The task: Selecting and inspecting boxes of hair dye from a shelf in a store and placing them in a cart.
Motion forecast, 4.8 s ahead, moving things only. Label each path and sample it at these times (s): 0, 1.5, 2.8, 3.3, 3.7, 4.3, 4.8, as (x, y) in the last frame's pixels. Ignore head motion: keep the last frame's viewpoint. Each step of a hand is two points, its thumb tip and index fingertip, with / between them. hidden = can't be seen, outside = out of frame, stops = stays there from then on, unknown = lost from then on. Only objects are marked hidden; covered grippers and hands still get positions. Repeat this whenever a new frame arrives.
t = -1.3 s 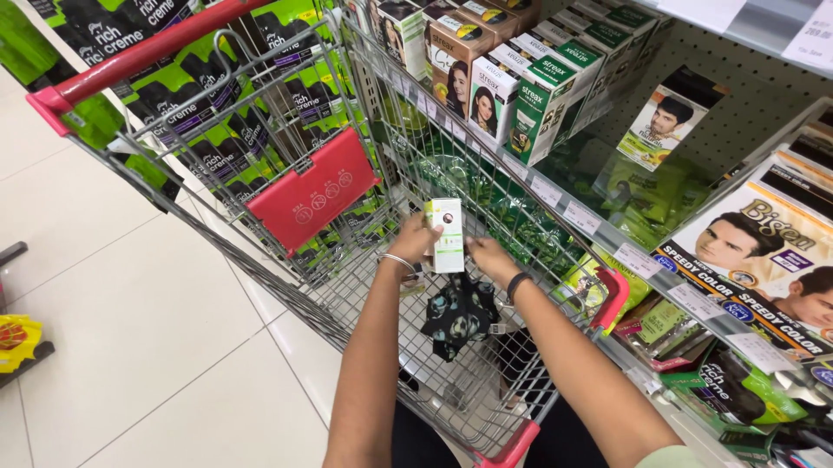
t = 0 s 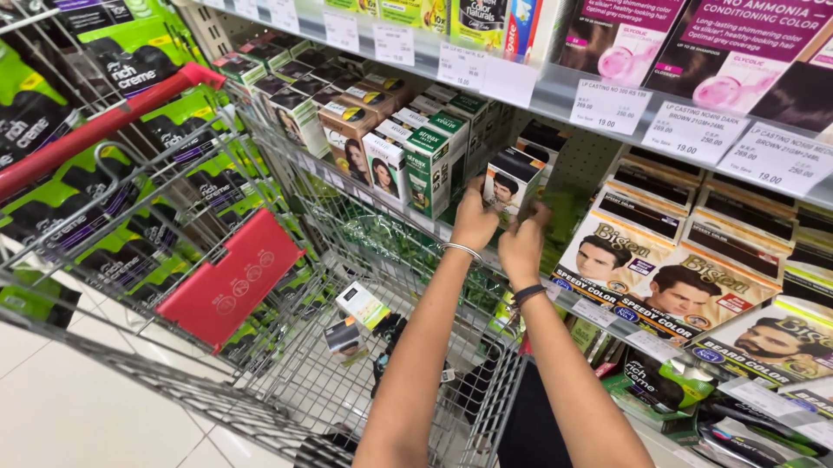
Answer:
white and green men's hair dye box: (344, 341) (344, 341) hidden (333, 326) (329, 316) (335, 299) (348, 295)
black patterned cloth: (388, 354) (388, 354) (388, 354) (388, 354) (385, 371) (368, 365) (377, 355)
left hand: (495, 202)/(487, 176) (506, 200)/(511, 174) (388, 236)/(390, 235) (340, 339)/(325, 321) (337, 332)/(319, 302) (363, 303)/(347, 272) (369, 306)/(352, 275)
right hand: (516, 218)/(533, 201) (520, 210)/(547, 187) (427, 260)/(418, 252) (352, 339)/(339, 307) (392, 353)/(389, 326) (365, 282)/(353, 267) (385, 279)/(369, 262)

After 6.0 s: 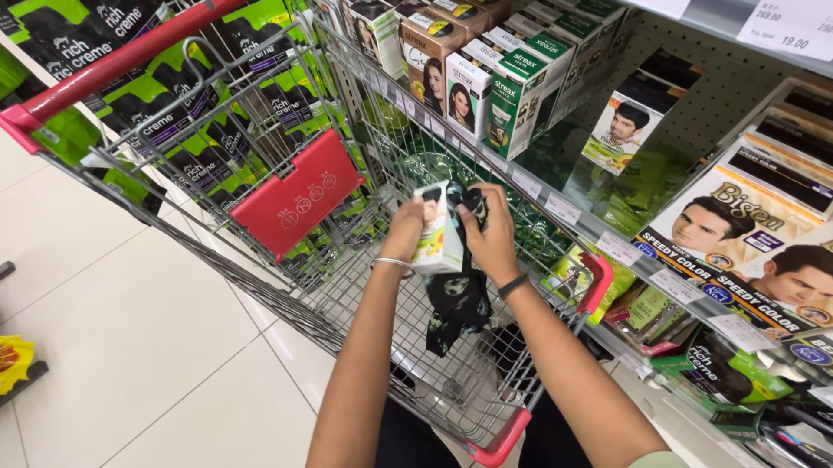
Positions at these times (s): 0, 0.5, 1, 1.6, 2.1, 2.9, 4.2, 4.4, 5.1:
white and green men's hair dye box: (437, 229) (443, 237) (444, 223) (446, 229) (419, 216) (449, 236) (438, 219) (422, 217) (403, 214)
left hand: (415, 199)/(426, 204) (458, 215)/(430, 208) (430, 194)/(432, 188) (449, 207)/(439, 205) (415, 197)/(411, 196) (432, 208)/(443, 204) (416, 206)/(439, 209) (401, 202)/(425, 205) (392, 201)/(390, 208)
right hand: (462, 209)/(470, 191) (462, 208)/(466, 187) (462, 208)/(468, 191) (464, 218)/(465, 196) (451, 228)/(453, 207) (481, 212)/(482, 189) (470, 218)/(472, 201) (462, 248)/(446, 225) (459, 250)/(435, 233)

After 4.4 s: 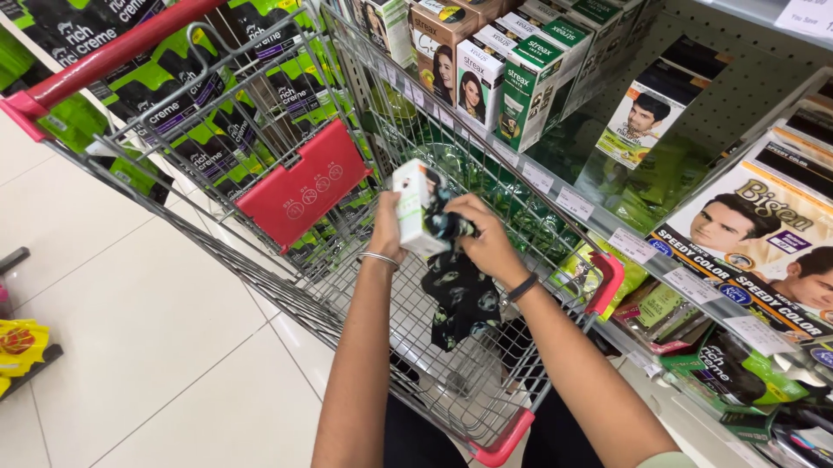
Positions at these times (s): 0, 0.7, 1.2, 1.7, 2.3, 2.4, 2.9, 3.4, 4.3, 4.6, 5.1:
white and green men's hair dye box: (420, 208) (401, 206) (404, 203) (433, 206) (447, 222) (450, 223) (422, 246) (454, 223) (624, 136) (633, 141) (641, 144)
black patterned cloth: (459, 283) (454, 281) (454, 280) (461, 281) (465, 281) (466, 281) (461, 307) (498, 304) stops
left hand: (399, 193)/(423, 196) (391, 192)/(389, 200) (392, 187)/(383, 195) (445, 229)/(427, 181) (454, 250)/(444, 197) (452, 253)/(442, 200) (433, 261)/(399, 225) (450, 230)/(448, 189) (580, 169)/(589, 133) (586, 177)/(592, 125) (593, 174)/(614, 117)
right hand: (460, 240)/(444, 216) (457, 241)/(433, 224) (462, 240)/(435, 222) (487, 219)/(469, 193) (480, 223)/(463, 200) (486, 220)/(475, 195) (456, 276)/(457, 261) (468, 247)/(473, 209) (613, 163)/(649, 134) (616, 180)/(663, 155) (627, 182)/(667, 149)

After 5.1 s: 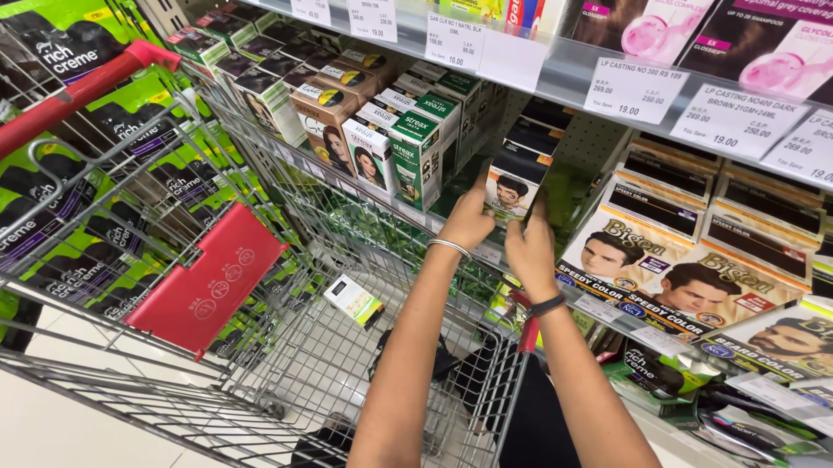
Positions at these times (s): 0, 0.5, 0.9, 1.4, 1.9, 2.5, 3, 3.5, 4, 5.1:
white and green men's hair dye box: (513, 186) (515, 185) (470, 195) stops
white and green men's hair dye box: (354, 300) (354, 300) (354, 300) (342, 309) (342, 301) (337, 282) (341, 279) (348, 270) (349, 268) (345, 273)
black patterned cloth: (440, 360) (440, 360) (440, 360) (440, 360) (440, 360) (440, 360) (379, 355) (342, 352) (350, 349) (350, 347)
left hand: (487, 213)/(491, 160) (490, 211)/(496, 171) (452, 218)/(461, 186) (349, 323)/(344, 326) (343, 305)/(319, 306) (342, 298)/(313, 265) (350, 295)/(317, 266) (351, 295)/(335, 259) (351, 291)/(334, 257) (348, 295)/(333, 264)
right hand: (514, 217)/(540, 182) (513, 212)/(536, 180) (484, 243)/(501, 208) (365, 317)/(372, 310) (353, 302)/(367, 294) (373, 268)/(372, 278) (383, 298)/(390, 286) (362, 258)/(363, 246) (377, 265)/(366, 258) (381, 281)/(362, 282)

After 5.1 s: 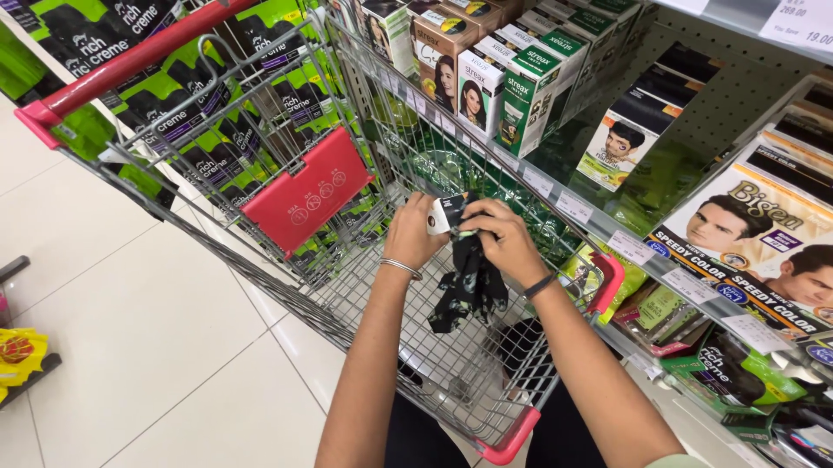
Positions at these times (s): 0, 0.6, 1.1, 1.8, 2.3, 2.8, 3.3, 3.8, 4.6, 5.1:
white and green men's hair dye box: (448, 216) (420, 201) (426, 215) (408, 210) (441, 238) (441, 229) (422, 205) (454, 234) (429, 207) (468, 230)
black patterned cloth: (467, 277) (454, 274) (455, 252) (443, 282) (457, 274) (457, 281) (453, 280) (478, 278) (456, 280) (486, 275)
left hand: (443, 239)/(435, 205) (406, 177)/(406, 183) (415, 183)/(420, 187) (384, 177)/(389, 192) (420, 196)/(438, 201) (427, 195)/(419, 193) (418, 191)/(425, 181) (447, 208)/(460, 204) (435, 195)/(419, 184) (453, 208)/(464, 212)
right hand: (483, 232)/(464, 227) (458, 245)/(431, 235) (459, 242)/(432, 238) (459, 253)/(435, 259) (472, 224)/(458, 211) (469, 234)/(456, 223) (458, 241)/(450, 222) (488, 216)/(482, 197) (467, 241)/(454, 229) (503, 211)/(503, 190)

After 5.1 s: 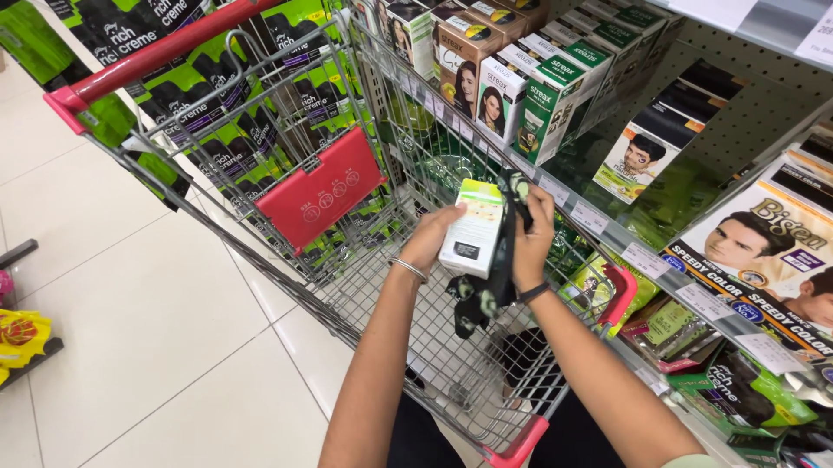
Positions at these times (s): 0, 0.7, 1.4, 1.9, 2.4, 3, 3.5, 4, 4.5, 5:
white and green men's hair dye box: (474, 229) (459, 242) (461, 230) (422, 200) (451, 215) (441, 211) (443, 214) (450, 224) (532, 171) (620, 156)
black patterned cloth: (492, 270) (485, 271) (481, 264) (454, 271) (481, 256) (474, 268) (475, 269) (472, 310) stops
left hand: (460, 206)/(470, 211) (449, 218)/(458, 216) (461, 216)/(466, 208) (409, 190)/(417, 189) (444, 215)/(422, 178) (464, 238)/(446, 190) (459, 239)/(445, 192) (451, 219)/(438, 182) (514, 200)/(510, 165) (587, 182)/(591, 147)
right hand: (510, 211)/(511, 191) (507, 223)/(501, 203) (503, 214)/(506, 192) (462, 245)/(451, 228) (507, 211)/(513, 204) (488, 232)/(469, 219) (482, 230)/(470, 217) (479, 222)/(476, 217) (541, 208)/(559, 176) (605, 196)/(651, 172)

